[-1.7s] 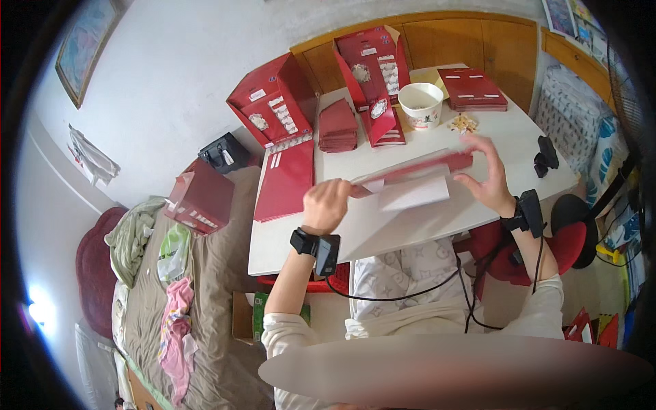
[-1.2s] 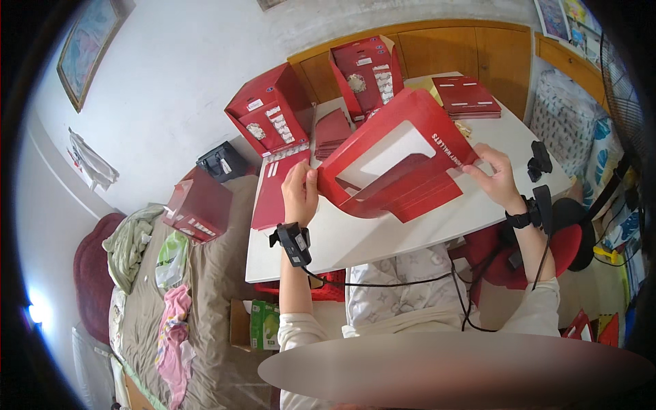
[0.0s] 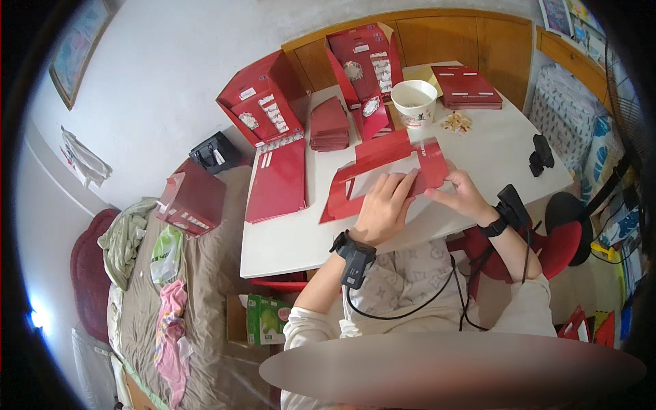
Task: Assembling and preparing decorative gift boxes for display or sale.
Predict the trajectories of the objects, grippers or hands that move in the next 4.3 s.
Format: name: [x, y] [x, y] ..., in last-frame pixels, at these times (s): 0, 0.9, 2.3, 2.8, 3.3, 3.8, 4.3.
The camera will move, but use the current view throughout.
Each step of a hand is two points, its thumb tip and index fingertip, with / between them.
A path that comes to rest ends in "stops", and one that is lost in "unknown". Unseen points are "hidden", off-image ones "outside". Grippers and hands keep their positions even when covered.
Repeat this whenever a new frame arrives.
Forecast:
red money wallet box with clear window: [385, 174] [389, 179] [398, 182] [386, 180] [385, 184] [365, 196] [370, 193]
left hand: [408, 200]/[414, 169] [404, 203]/[404, 176] [391, 210]/[390, 194] [383, 201]/[380, 195] [387, 203]/[386, 199] [379, 211]/[377, 208] [382, 213]/[378, 208]
right hand: [429, 191]/[425, 180] [437, 188]/[434, 180] [436, 198]/[434, 173] [461, 173]/[466, 158] [426, 193]/[421, 186] [435, 193]/[439, 189] [431, 199]/[426, 193]

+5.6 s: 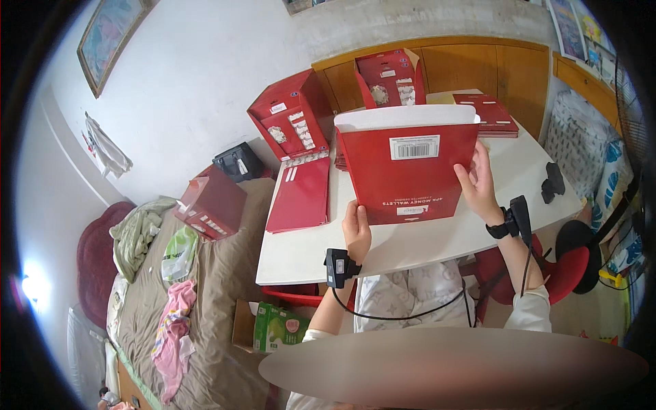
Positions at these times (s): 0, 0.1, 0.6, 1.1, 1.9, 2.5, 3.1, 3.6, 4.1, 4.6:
red money wallet box with clear window: [408, 167] [407, 168] [408, 179] [404, 184] [402, 189] [410, 187] [415, 189] [411, 186] [407, 185] [412, 190]
left hand: [360, 205]/[365, 202] [362, 204]/[365, 199] [354, 169]/[331, 154] [346, 176]/[328, 155] [346, 179]/[330, 162] [351, 160]/[339, 146] [362, 147]/[360, 144] [362, 131]/[363, 140] [373, 144]/[372, 152] [371, 142]/[380, 154]
right hand: [457, 168]/[468, 136] [456, 169]/[467, 136] [464, 150]/[472, 122] [464, 152]/[466, 127] [467, 152]/[461, 143] [449, 132]/[449, 123] [436, 135]/[436, 130] [433, 139]/[431, 133] [418, 146]/[416, 139] [408, 148]/[397, 138]

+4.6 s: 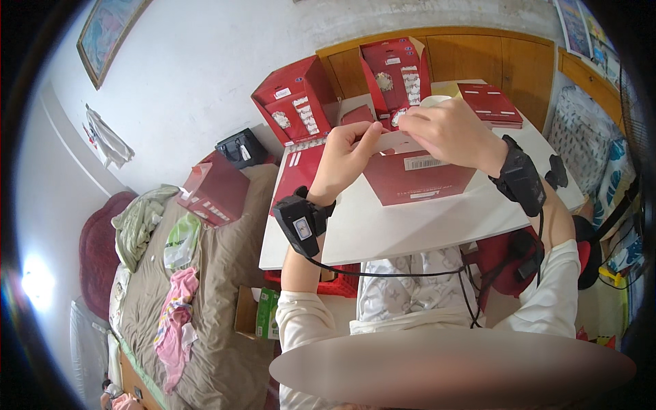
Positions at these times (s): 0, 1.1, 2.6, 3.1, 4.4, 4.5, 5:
red money wallet box with clear window: [418, 173] [425, 175] [425, 168] [430, 166] [410, 160] stops
left hand: [378, 125]/[386, 138] [385, 150]/[389, 141] [392, 151]/[398, 145] [388, 144]/[394, 139] [354, 139]/[348, 136] [352, 139]/[347, 139] [353, 143]/[353, 130]
right hand: [414, 133]/[403, 122] [474, 130]/[464, 128] [436, 148]/[432, 149] [444, 143]/[449, 140] [464, 117]/[463, 111] [467, 109]/[465, 102] [460, 118]/[456, 112]

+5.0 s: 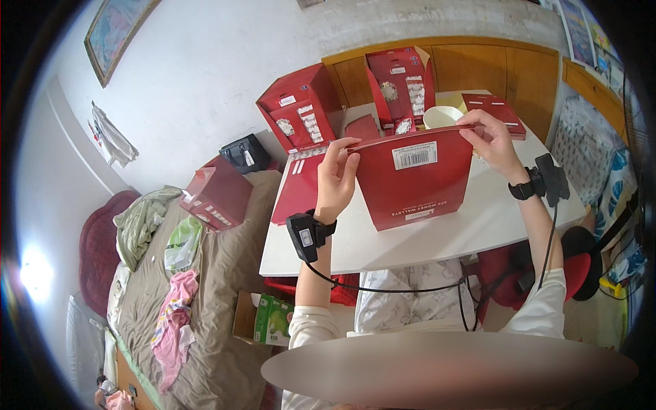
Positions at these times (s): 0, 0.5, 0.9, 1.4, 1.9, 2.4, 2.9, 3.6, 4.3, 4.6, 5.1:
red money wallet box with clear window: [413, 177] [416, 186] [416, 190] [415, 190] [415, 190] [419, 195] [433, 176] [416, 215] stops
left hand: [356, 154]/[356, 141] [355, 162]/[363, 153] [355, 164]/[363, 157] [374, 155]/[374, 157] [377, 162]/[380, 157] [376, 164]/[379, 162] [405, 192]/[402, 173] [415, 260]/[416, 242] [409, 253]/[410, 235] [402, 249]/[409, 232] [411, 246]/[411, 228]
right hand: [464, 131]/[459, 125] [467, 140]/[459, 131] [465, 148]/[454, 141] [463, 148]/[451, 141] [455, 139]/[445, 136] [457, 148]/[451, 150] [462, 176]/[454, 164] [442, 256]/[438, 242] [441, 254]/[437, 236] [442, 255]/[436, 237] [448, 240]/[437, 229]

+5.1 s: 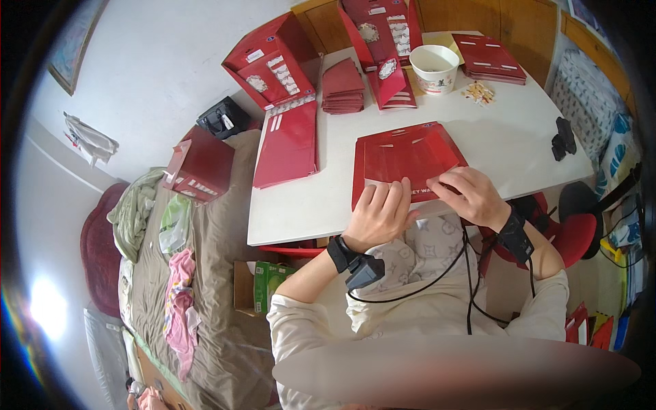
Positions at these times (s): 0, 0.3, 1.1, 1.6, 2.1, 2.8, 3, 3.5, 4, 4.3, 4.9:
red money wallet box with clear window: [408, 164] [406, 164] [412, 159] [415, 143] [410, 134] [415, 137] [416, 141] stops
left hand: [405, 202]/[403, 181] [408, 198]/[398, 183] [392, 183]/[383, 171] [367, 127]/[361, 121] [332, 108]/[329, 94] [331, 114]/[335, 106] [333, 115]/[336, 105] [332, 127]/[331, 114] [326, 127]/[317, 117] [329, 125]/[337, 118] [350, 120]/[341, 114]
right hand: [446, 194]/[433, 182] [445, 193]/[437, 181] [446, 177]/[450, 163] [444, 121]/[457, 110] [467, 84]/[461, 70] [474, 77]/[472, 71] [475, 75]/[475, 73] [472, 79]/[477, 78] [479, 92]/[474, 97] [480, 102]/[479, 103] [468, 96]/[470, 86]

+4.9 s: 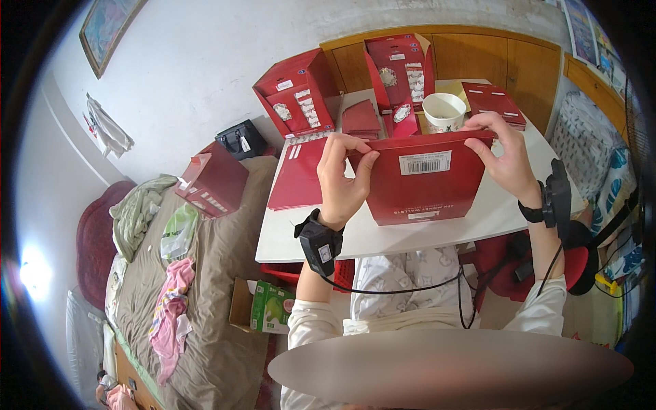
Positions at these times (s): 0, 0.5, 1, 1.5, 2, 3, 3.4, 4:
red money wallet box with clear window: [422, 177] [423, 177] [422, 176] [423, 181] [426, 184] [428, 170] [430, 204] [428, 201]
left hand: [372, 154]/[365, 148] [375, 147]/[371, 141] [374, 154]/[368, 139] [370, 152]/[366, 142] [375, 153]/[366, 144] [381, 177]/[380, 160] [411, 252]/[416, 239] [412, 251]/[416, 243]
right hand: [470, 140]/[473, 132] [470, 139]/[468, 133] [471, 145]/[468, 130] [474, 142]/[471, 133] [478, 138]/[472, 130] [479, 165]/[482, 157] [466, 247]/[463, 236] [457, 241]/[454, 234]

